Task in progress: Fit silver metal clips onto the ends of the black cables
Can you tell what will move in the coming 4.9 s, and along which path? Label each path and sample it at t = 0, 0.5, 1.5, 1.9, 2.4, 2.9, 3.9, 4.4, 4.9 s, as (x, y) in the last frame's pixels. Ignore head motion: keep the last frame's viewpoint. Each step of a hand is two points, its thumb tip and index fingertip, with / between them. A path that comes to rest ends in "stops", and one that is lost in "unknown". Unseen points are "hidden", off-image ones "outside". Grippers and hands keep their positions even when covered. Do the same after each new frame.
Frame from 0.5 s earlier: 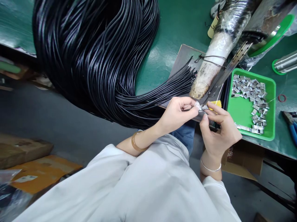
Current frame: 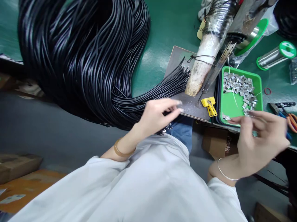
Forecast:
black cable: hidden hidden (150, 57) (125, 43) (184, 119) (181, 111) (183, 111) (182, 109) (182, 108)
silver metal clip: hidden hidden (231, 105) (232, 104) (227, 116) (199, 109) (205, 108) (202, 112) (198, 107)
thin solder wire: (232, 86) (247, 66) hidden hidden hidden (207, 98) hidden hidden hidden
left hand: (180, 110)/(181, 104) (166, 104)/(169, 91) (151, 72)/(147, 70) (131, 65)/(137, 73) (193, 123)/(195, 122) (200, 115)/(194, 116) (200, 112)/(192, 118) (195, 113)/(192, 112) (200, 110)/(195, 112)
right hand: (242, 119)/(251, 117) (253, 73)/(259, 82) (231, 108)/(234, 110) (234, 104)/(238, 105) (224, 116)/(233, 120) (201, 113)/(202, 112) (210, 115)/(211, 113) (202, 119)/(204, 117) (199, 116)/(201, 117)

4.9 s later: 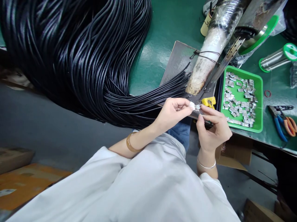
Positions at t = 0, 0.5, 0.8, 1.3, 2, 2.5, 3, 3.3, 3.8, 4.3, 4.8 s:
silver metal clip: (198, 107) (200, 103) (202, 101) (202, 103) (200, 107) (200, 105) (199, 107) (201, 108) (201, 104) (203, 114) (199, 107)
left hand: (201, 110)/(195, 112) (197, 106)/(195, 108) (199, 103)/(197, 105) (196, 105)/(196, 108) (195, 110)/(193, 109) (195, 105)/(193, 111) (194, 107)/(192, 112) (198, 108)/(195, 113) (197, 105)/(196, 109) (201, 115)/(195, 117) (198, 111)/(195, 115)
right hand: (199, 116)/(201, 118) (199, 114)/(201, 115) (199, 113)/(202, 113) (200, 111)/(201, 110) (202, 110)/(204, 109) (199, 111)/(200, 111) (198, 114)/(200, 114) (200, 113)/(201, 111) (198, 111)/(200, 109) (201, 115)/(204, 116) (231, 117)/(239, 114)

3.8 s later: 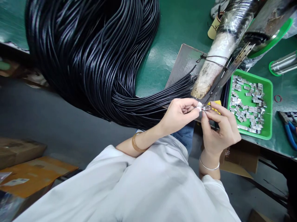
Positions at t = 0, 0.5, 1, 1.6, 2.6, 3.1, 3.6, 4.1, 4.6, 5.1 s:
black cable: (188, 109) (189, 114) (186, 113) (187, 109) (189, 128) hidden hidden hidden hidden hidden
silver metal clip: (206, 108) (208, 118) (204, 111) (204, 107) (201, 133) hidden hidden hidden hidden hidden
black cable: hidden hidden hidden hidden hidden (189, 124) (183, 111) (187, 115) (186, 112) (187, 109)
silver metal clip: hidden hidden hidden hidden hidden (232, 109) (245, 113) (203, 112) (213, 111) (204, 110)
thin solder wire: hidden hidden hidden hidden (244, 98) (243, 92) (242, 87) (212, 103) (214, 101) (216, 100)
left hand: (202, 109)/(201, 113) (206, 120)/(200, 121) (203, 115)/(199, 119) (199, 108)/(197, 114) (198, 130)/(196, 132) (196, 127)/(196, 130) (197, 114)/(193, 113) (201, 117)/(199, 118) (204, 116)/(198, 118) (201, 111)/(200, 114)
right hand: (203, 115)/(205, 114) (206, 119)/(209, 120) (238, 123)/(247, 121) (204, 116)/(206, 114) (263, 126)/(269, 118) (232, 112)/(234, 113) (241, 116)/(252, 122) (205, 116)/(205, 115) (212, 121)/(213, 117) (203, 118)/(207, 119)

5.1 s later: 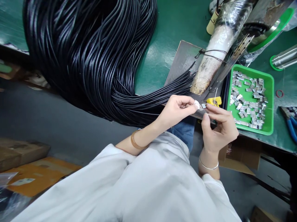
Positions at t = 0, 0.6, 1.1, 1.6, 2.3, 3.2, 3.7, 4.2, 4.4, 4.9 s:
left hand: (201, 108)/(200, 111) (200, 105)/(200, 109) (201, 105)/(199, 108) (201, 103)/(199, 107) (201, 107)/(198, 110) (200, 108)/(201, 113) (201, 105)/(201, 109) (200, 106)/(199, 109) (201, 105)/(200, 108) (198, 113)/(194, 118)
right hand: (203, 115)/(207, 115) (203, 113)/(206, 111) (203, 112)/(205, 113) (204, 110)/(205, 111) (203, 112)/(204, 114) (204, 111)/(206, 112) (202, 110)/(205, 110) (203, 111)/(205, 111) (202, 112)/(204, 112) (239, 123)/(237, 124)

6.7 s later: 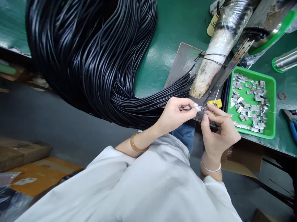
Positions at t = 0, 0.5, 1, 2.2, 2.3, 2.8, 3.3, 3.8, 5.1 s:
black cable: (185, 109) (186, 109) (182, 131) hidden hidden hidden hidden hidden hidden
silver metal clip: (204, 108) (204, 109) (191, 133) hidden hidden hidden hidden hidden hidden
thin solder wire: (216, 97) (218, 96) (243, 87) (214, 101) (210, 102) (213, 100) (213, 103) (218, 97) hidden
left hand: (199, 109)/(198, 114) (199, 111)/(198, 114) (189, 124)/(187, 125) (201, 117)/(199, 117) (203, 120)/(200, 118) (200, 120)/(198, 123) (202, 117)/(199, 114) (202, 110)/(199, 112) (199, 108)/(198, 112)
right hand: (203, 117)/(206, 117) (203, 117)/(206, 118) (258, 124)/(261, 119) (208, 116)/(208, 116) (206, 116)/(205, 115) (203, 119)/(204, 118) (204, 121)/(206, 120) (202, 117)/(205, 119) (220, 117)/(223, 115)

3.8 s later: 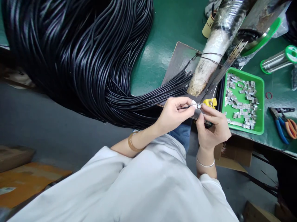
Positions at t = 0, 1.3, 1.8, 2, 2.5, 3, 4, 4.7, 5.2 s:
silver metal clip: (200, 105) (201, 105) (202, 106) (203, 104) (203, 104) (204, 113) (202, 108) (201, 104) (200, 106)
left hand: (199, 108)/(196, 110) (196, 106)/(195, 110) (197, 107)/(195, 110) (197, 106)/(196, 109) (198, 108)/(197, 109) (203, 115)/(197, 117) (197, 110)/(196, 114) (197, 107)/(195, 111) (195, 110)/(195, 112)
right hand: (199, 115)/(201, 116) (216, 114)/(219, 112) (203, 112)/(205, 113) (202, 111)/(204, 110) (201, 109)/(203, 110) (203, 115)/(207, 116) (201, 112)/(203, 112) (198, 110)/(201, 112) (199, 114)/(200, 114)

